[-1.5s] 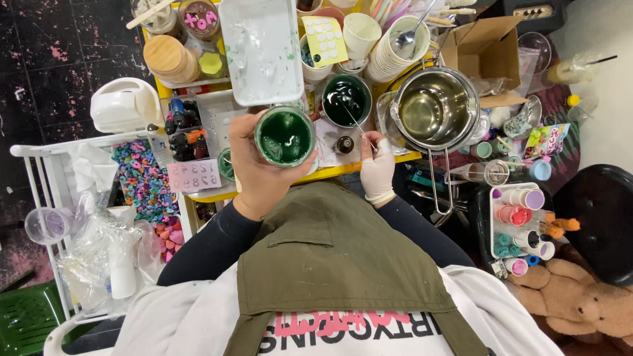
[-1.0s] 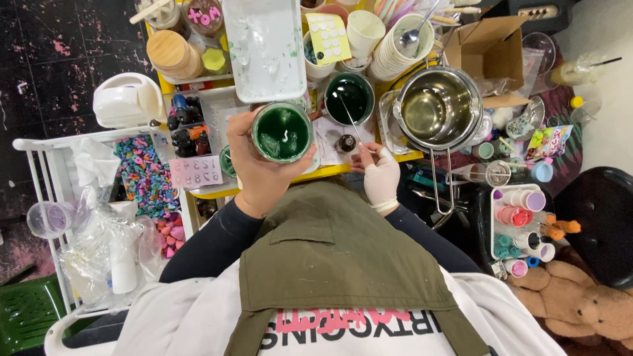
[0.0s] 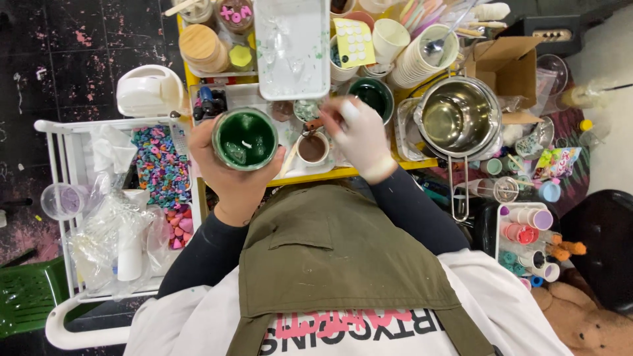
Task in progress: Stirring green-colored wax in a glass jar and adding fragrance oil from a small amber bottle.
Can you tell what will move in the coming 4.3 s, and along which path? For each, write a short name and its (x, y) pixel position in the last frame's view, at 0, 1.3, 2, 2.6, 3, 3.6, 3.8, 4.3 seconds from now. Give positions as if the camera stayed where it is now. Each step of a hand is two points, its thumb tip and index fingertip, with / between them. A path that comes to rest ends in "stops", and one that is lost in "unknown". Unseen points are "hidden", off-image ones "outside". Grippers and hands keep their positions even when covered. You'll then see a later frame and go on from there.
glass jar of green wax: (244, 140) (261, 150) (329, 164) (333, 165) stops
clear gel wax cube: hidden (300, 38) (347, 137) (334, 154) (325, 152) stops
left hand: (282, 150)/(220, 124) (290, 160)/(240, 130) (346, 187)/(314, 136) (350, 188)/(319, 136) stops
right hand: (321, 115)/(327, 111) (300, 49)/(304, 40) (361, 151)/(343, 126) (351, 161)/(349, 145) (346, 161)/(336, 150) (345, 155)/(338, 147) (355, 155)/(356, 140) (358, 155)/(335, 149)

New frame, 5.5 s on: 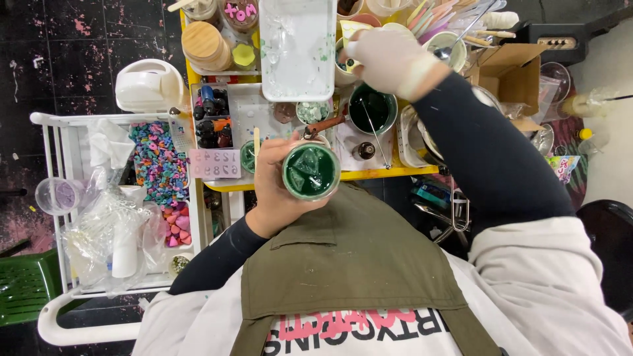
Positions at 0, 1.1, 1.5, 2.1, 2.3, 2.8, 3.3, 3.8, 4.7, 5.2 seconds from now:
glass jar of green wax: (311, 171) (273, 168) (271, 165) (272, 162) (277, 163) (308, 163) (342, 169) stops
clear gel wax cube: (309, 161) (270, 158) (267, 156) (268, 152) (273, 153) (305, 153) (339, 159) stops
clear gel wax cube: hidden hidden hidden hidden (281, 45) (333, 88) (369, 166) (358, 169) (364, 171) (359, 168)
left hand: (333, 187)/(295, 148) (301, 187)/(260, 143) (297, 182)/(254, 143) (297, 180)/(254, 138) (300, 181)/(258, 139) (327, 185)/(293, 138) (356, 191)/(331, 141) stops
right hand: (358, 69)/(347, 57) (273, 79)/(250, 54) (278, 71)/(266, 55) (265, 80)/(282, 70) (290, 56)/(285, 49) (353, 89)/(341, 72) (383, 173)/(377, 161) (390, 171)/(362, 170) (370, 177)/(372, 167) (400, 226)/(386, 160)

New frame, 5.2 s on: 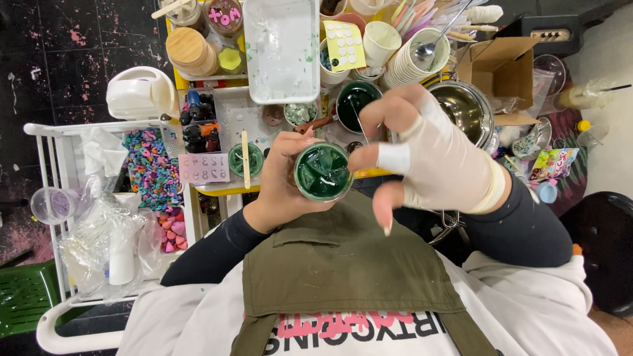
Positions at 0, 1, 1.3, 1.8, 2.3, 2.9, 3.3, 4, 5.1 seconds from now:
glass jar of green wax: (322, 172) (324, 174) (324, 173) (323, 173) (321, 184) (296, 163) (264, 172) (225, 168) (245, 158)
clear gel wax cube: (319, 161) (321, 163) (321, 162) (322, 162) (323, 173) (293, 154) (260, 162) (220, 158) (240, 149)
clear gel wax cube: (338, 170) (339, 174) (339, 173) (340, 176) (337, 191) (312, 160) (279, 166) (240, 160) (259, 151)
left hand: (340, 193)/(310, 144) (340, 195)/(311, 146) (340, 197)/(312, 146) (342, 195)/(313, 147) (332, 216)/(320, 157) (325, 171)/(276, 149) (293, 176)/(240, 158) (258, 171)/(199, 156) (275, 164)/(222, 146)
right hand: (374, 229)/(356, 163) (363, 245)/(349, 174) (361, 246)/(349, 174) (374, 252)/(360, 178) (415, 196)/(391, 153) (378, 120)/(378, 112) (288, 83)/(286, 74) (261, 85)/(257, 72) (278, 50)/(286, 45)

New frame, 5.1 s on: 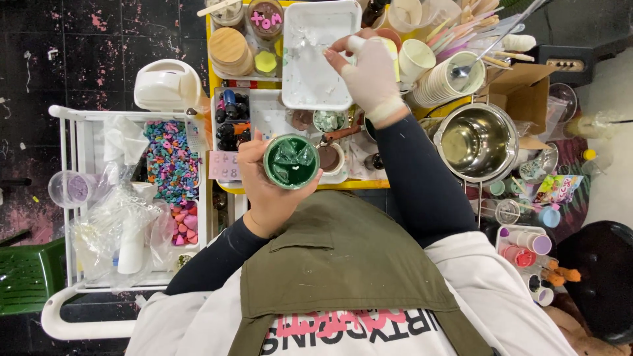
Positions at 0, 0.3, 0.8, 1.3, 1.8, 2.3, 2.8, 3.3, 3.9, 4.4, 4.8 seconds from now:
glass jar of green wax: (292, 162) (322, 162) (354, 174) (351, 176) (348, 177) (348, 177) (350, 178) (350, 178) (336, 171) (253, 162) (268, 167)
clear gel wax cube: (288, 152) (319, 152) (351, 164) (348, 165) (345, 166) (345, 166) (347, 168) (347, 168) (332, 162) (249, 151) (265, 156)
clear gel wax cube: (307, 156) (338, 158) (370, 172) (367, 172) (365, 173) (364, 174) (365, 174) (366, 174) (351, 168) (269, 154) (286, 161)
small clear gel wax piece: (323, 49) (370, 110) (374, 192) (355, 190) (354, 193) (348, 194) (354, 194) (354, 194) (336, 187) hidden hidden
left hand: (318, 170)/(274, 148) (346, 174)/(306, 143) (375, 193)/(342, 153) (371, 193)/(338, 155) (369, 195)/(335, 158) (371, 198)/(335, 157) (373, 195)/(337, 157) (373, 197)/(337, 157) (357, 187)/(322, 153) (288, 167)/(233, 148) (300, 176)/(251, 152)
right hand: (328, 58)/(335, 54) (379, 124)/(383, 110) (381, 198)/(386, 185) (362, 198)/(366, 189) (380, 190)/(368, 191) (365, 209)/(368, 199) (360, 222)/(365, 194) (361, 224)/(367, 197) (434, 169)/(420, 156) (357, 162)/(354, 158) (431, 150)/(386, 158)

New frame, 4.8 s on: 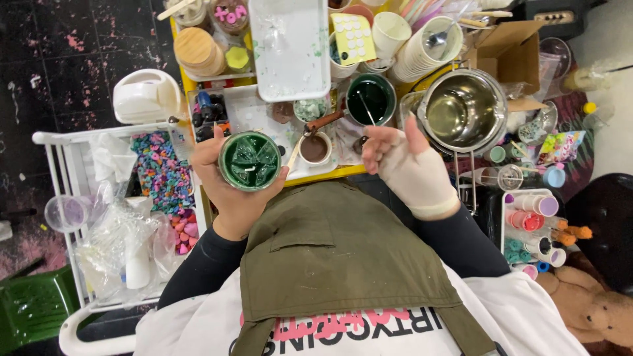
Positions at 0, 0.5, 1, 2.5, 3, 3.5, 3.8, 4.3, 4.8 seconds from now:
glass jar of green wax: (249, 161) (268, 148) (268, 150) (271, 152) (272, 153) (270, 155) (274, 158) (301, 159) (312, 163)
small amber fragrance bottle: (361, 144) (361, 144) (361, 144) (361, 144) (361, 144) (367, 131) (367, 136) (372, 163) (395, 168)
clear gel wax cube: (244, 151) (264, 138) (263, 141) (267, 142) (268, 142) (265, 144) (270, 148) (296, 149) (308, 152)
clear gel wax cube: (266, 153) (286, 142) (285, 144) (288, 147) (289, 147) (287, 149) (291, 152) (317, 155) (328, 158)
left hand: (284, 167)/(228, 148) (298, 160)/(248, 132) (298, 163)/(248, 134) (301, 163)/(253, 136) (302, 163)/(253, 136) (301, 164)/(252, 138) (303, 167)/(256, 140) (327, 172)/(285, 141) (336, 175)/(296, 142)
right hand: (415, 121)/(369, 136) (373, 172)/(386, 135) (360, 163)/(381, 121) (367, 159)/(370, 122) (368, 158)/(370, 142) (341, 154)/(355, 132) (340, 151)/(357, 135) (347, 177)/(361, 163) (363, 182)/(377, 164)

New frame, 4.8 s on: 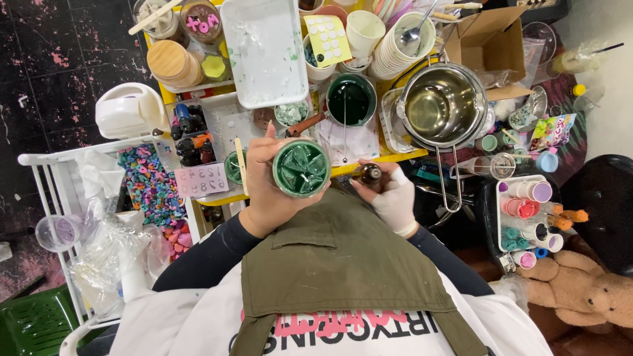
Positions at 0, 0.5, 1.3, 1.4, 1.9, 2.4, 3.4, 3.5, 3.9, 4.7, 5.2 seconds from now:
glass jar of green wax: (301, 169) (326, 184) (335, 180) (334, 180) (334, 181) (334, 179) (335, 179) (334, 178) (334, 176) (331, 171) (330, 171)
small amber fragrance bottle: (370, 176) (405, 168) (403, 168) (401, 167) (398, 177) (396, 170) (414, 187) (415, 189) (416, 191) (409, 196) (410, 193)
clear gel wax cube: (297, 159) (323, 173) hidden hidden hidden hidden hidden hidden hidden hidden hidden
clear gel wax cube: (316, 164) (342, 183) hidden hidden hidden hidden hidden hidden hidden hidden hidden
left hand: (326, 180)/(283, 150) (338, 207)/(319, 159) (347, 202)/(326, 155) (346, 204)/(325, 154) (346, 205)/(323, 154) (348, 203)/(324, 152) (348, 200)/(326, 153) (349, 199)/(324, 152) (347, 197)/(323, 151) (346, 190)/(317, 149) (345, 190)/(315, 148)
right hand: (355, 184)/(368, 166) (397, 193)/(402, 150) (403, 186)/(414, 152) (407, 182)/(415, 149) (393, 196)/(405, 159) (389, 189)/(402, 154) (409, 200)/(425, 167) (407, 202)/(423, 169) (406, 203)/(424, 172) (403, 212)/(419, 179) (403, 208)/(420, 176)

